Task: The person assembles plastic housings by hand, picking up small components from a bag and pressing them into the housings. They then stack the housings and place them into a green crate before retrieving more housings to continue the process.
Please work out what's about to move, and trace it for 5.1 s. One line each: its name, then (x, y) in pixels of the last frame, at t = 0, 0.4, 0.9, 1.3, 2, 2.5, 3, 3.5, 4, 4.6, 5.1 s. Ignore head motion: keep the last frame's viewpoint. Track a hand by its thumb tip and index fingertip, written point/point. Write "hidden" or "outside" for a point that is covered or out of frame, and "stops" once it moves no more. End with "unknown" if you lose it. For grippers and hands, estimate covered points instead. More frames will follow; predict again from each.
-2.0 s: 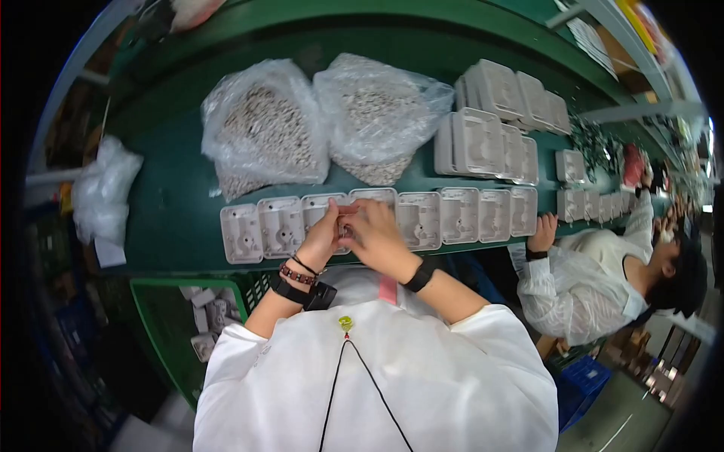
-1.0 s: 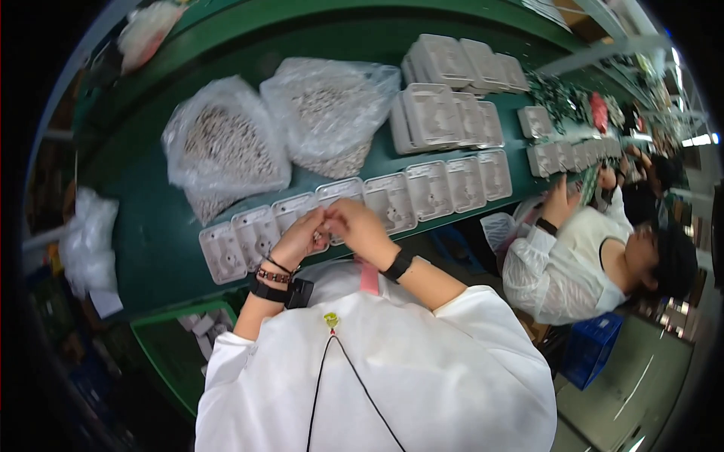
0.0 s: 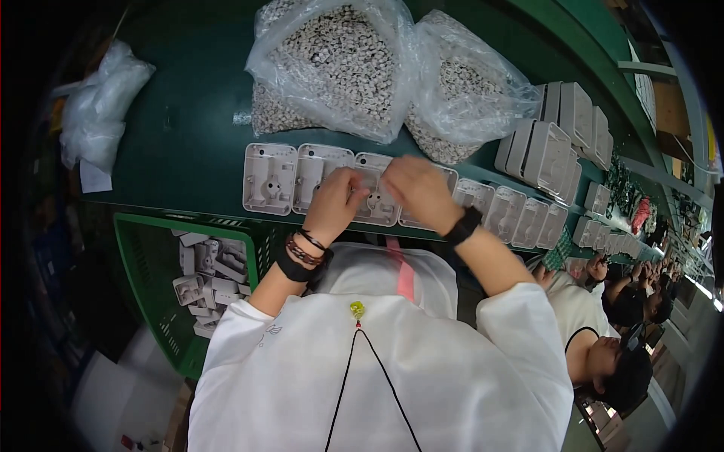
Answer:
left hand: (366, 193)/(360, 186) (353, 192)/(344, 186) (335, 167)/(349, 175) (366, 162)/(386, 176) (348, 157)/(371, 169) (340, 181)/(348, 194) (304, 193)/(292, 174) (297, 193)/(291, 172) (282, 175)/(281, 159) (269, 178)/(261, 161) (254, 180)/(250, 163)
right hand: (392, 186)/(390, 179) (373, 165)/(370, 161) (373, 201)/(366, 185) (371, 208)/(376, 191) (356, 203)/(359, 191) (348, 200)/(359, 192) (331, 155)/(328, 151) (322, 156)/(318, 152) (293, 187)/(292, 169) (283, 177)/(280, 169) (271, 154)/(271, 152)

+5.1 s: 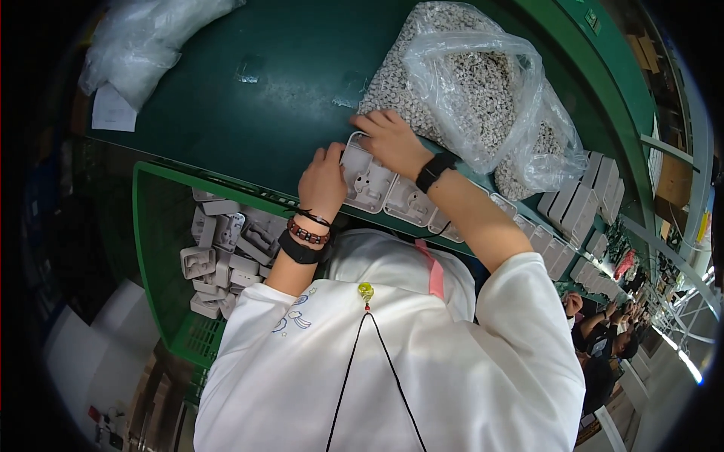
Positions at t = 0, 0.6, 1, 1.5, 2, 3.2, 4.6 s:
white plastic housing: (366, 175) (366, 175) (366, 175) (366, 175) (366, 175) (328, 157) (315, 149)
white plastic housing: (492, 225) (492, 225) (492, 225) (492, 225) (492, 225) (480, 218) (558, 258)
white plastic housing: (514, 241) (514, 241) (514, 241) (514, 241) (514, 241) (506, 235) (565, 267)
left hand: (340, 168)/(341, 150) (463, 220)/(483, 214) (580, 410)/(582, 426) (534, 261)/(543, 251) (455, 213)/(465, 191) (329, 145)/(301, 126) (317, 138)/(293, 122)
right hand: (370, 148)/(368, 145) (497, 252)/(498, 242) (510, 276)/(515, 268) (531, 254)/(555, 254) (522, 247)/(554, 247) (482, 226)/(489, 226) (549, 256)/(553, 257)

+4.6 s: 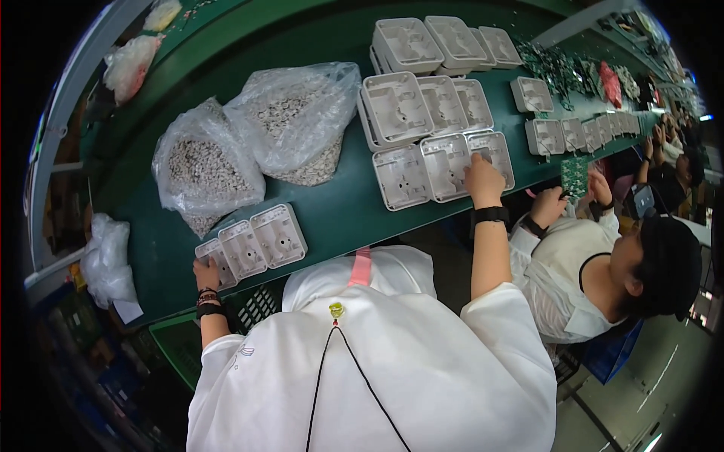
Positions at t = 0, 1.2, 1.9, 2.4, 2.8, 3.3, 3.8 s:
white plastic housing: (215, 264) (247, 254) (276, 249) (281, 249) (271, 240) (315, 229) (385, 178)
white plastic housing: (243, 250) (243, 250) (243, 250) (317, 230) (496, 114) (474, 105) (482, 100)
white plastic housing: (278, 235) (393, 184) (398, 179) stops
left hand: (211, 258)/(198, 258) (243, 250)/(227, 248) (266, 248)/(250, 246) (264, 251)/(257, 245) (250, 242)/(248, 233) (283, 230)/(278, 211) (353, 179)/(342, 166)
right hand: (467, 168)/(475, 164) (419, 186)/(423, 173) (414, 171)/(421, 161) (333, 221)/(339, 213) (516, 119)/(522, 117) (486, 104)/(494, 103) (413, 176)/(416, 153)

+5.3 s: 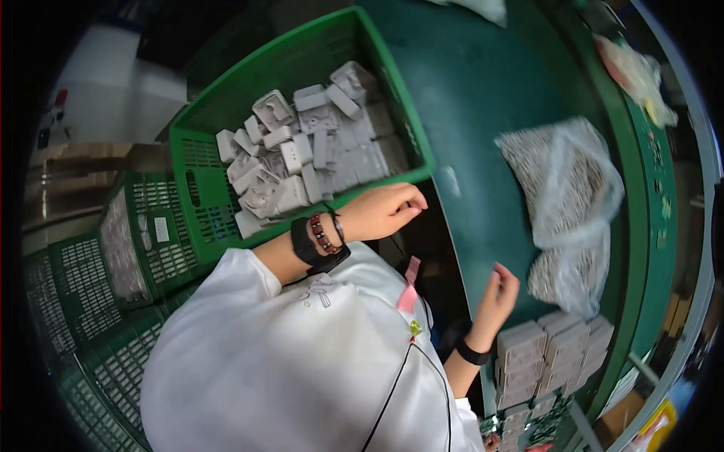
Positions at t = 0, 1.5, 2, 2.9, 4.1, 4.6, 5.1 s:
white plastic housing: hidden (464, 153) (514, 300) (510, 313) (518, 307) stops
white plastic housing: hidden (431, 114) (500, 274) (511, 258) (511, 258) (507, 251) (486, 262)
white plastic housing: hidden (392, 112) (498, 268) (505, 220) (505, 225) (522, 217) (476, 190)
left hand: (412, 213)/(417, 207) (378, 110)/(382, 82) (500, 271)/(506, 238) (505, 235)/(516, 200) (510, 243)/(519, 206) (500, 240)/(520, 201) (479, 204)/(477, 183)
right hand: (495, 274)/(500, 266) (410, 146)/(419, 115) (494, 292)/(511, 285) (502, 293)/(515, 288) (499, 304)/(518, 300) (501, 267)/(517, 256) (480, 285)/(484, 277)

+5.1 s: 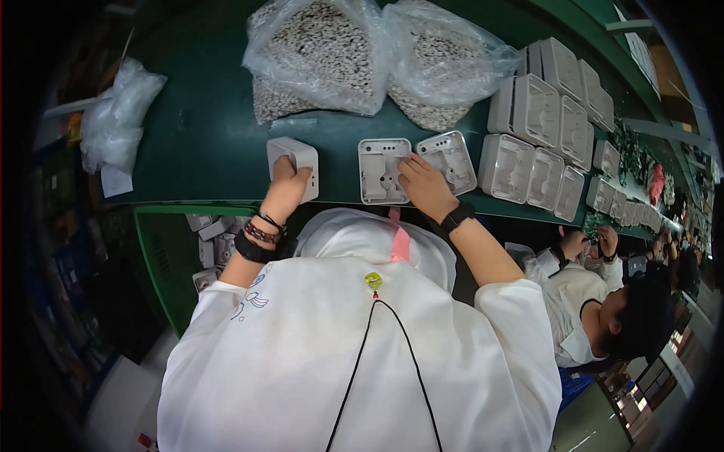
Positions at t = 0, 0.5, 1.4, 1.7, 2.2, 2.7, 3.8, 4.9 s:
white plastic housing: (385, 171) (391, 168) (400, 161) (402, 161) stops
white plastic housing: (293, 168) (329, 145) (334, 169) (349, 160) (356, 160) stops
white plastic housing: hidden hidden hidden hidden hidden hidden (288, 267) (373, 255)
white plastic housing: hidden hidden hidden hidden hidden hidden (288, 292) (392, 288)
left hand: (311, 166)/(297, 154) (321, 115)/(323, 121) (309, 170)/(306, 164) (323, 167)/(319, 163) (297, 207)/(283, 196) (269, 263)/(258, 267) (282, 281)/(282, 283) (387, 236)/(405, 195)
right hand: (407, 187)/(401, 179) (416, 175)/(426, 153) (425, 168)/(432, 141) (425, 168)/(436, 138) (425, 173)/(427, 143) (323, 241)/(312, 227) (331, 257)/(322, 248) (401, 270)/(402, 206)

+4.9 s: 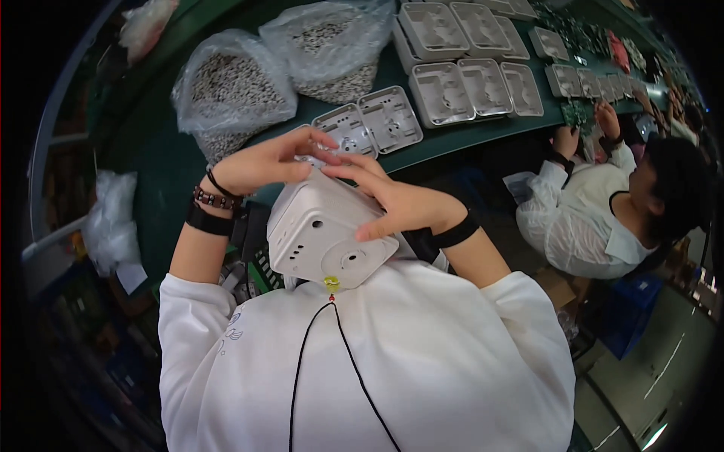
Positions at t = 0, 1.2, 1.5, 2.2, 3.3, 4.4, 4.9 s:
white plastic housing: (305, 215) (247, 183) (270, 173) hidden (263, 171) stops
white plastic housing: (337, 240) (356, 177) (399, 166) (239, 160) (229, 191) stops
white plastic housing: hidden hidden hidden hidden hidden (240, 314) (256, 205)
left hand: (305, 189)/(331, 157) (229, 156)/(225, 157) (256, 150)/(244, 156) (218, 190)/(221, 168) (211, 224)/(203, 223) (255, 321)/(231, 321) (200, 290)/(196, 279)
right hand: (353, 223)/(331, 166) (366, 179)/(386, 129) (403, 181)/(434, 137) (336, 135)/(344, 93) (359, 179)/(342, 161) (270, 292)/(240, 267) (289, 226)/(272, 181)

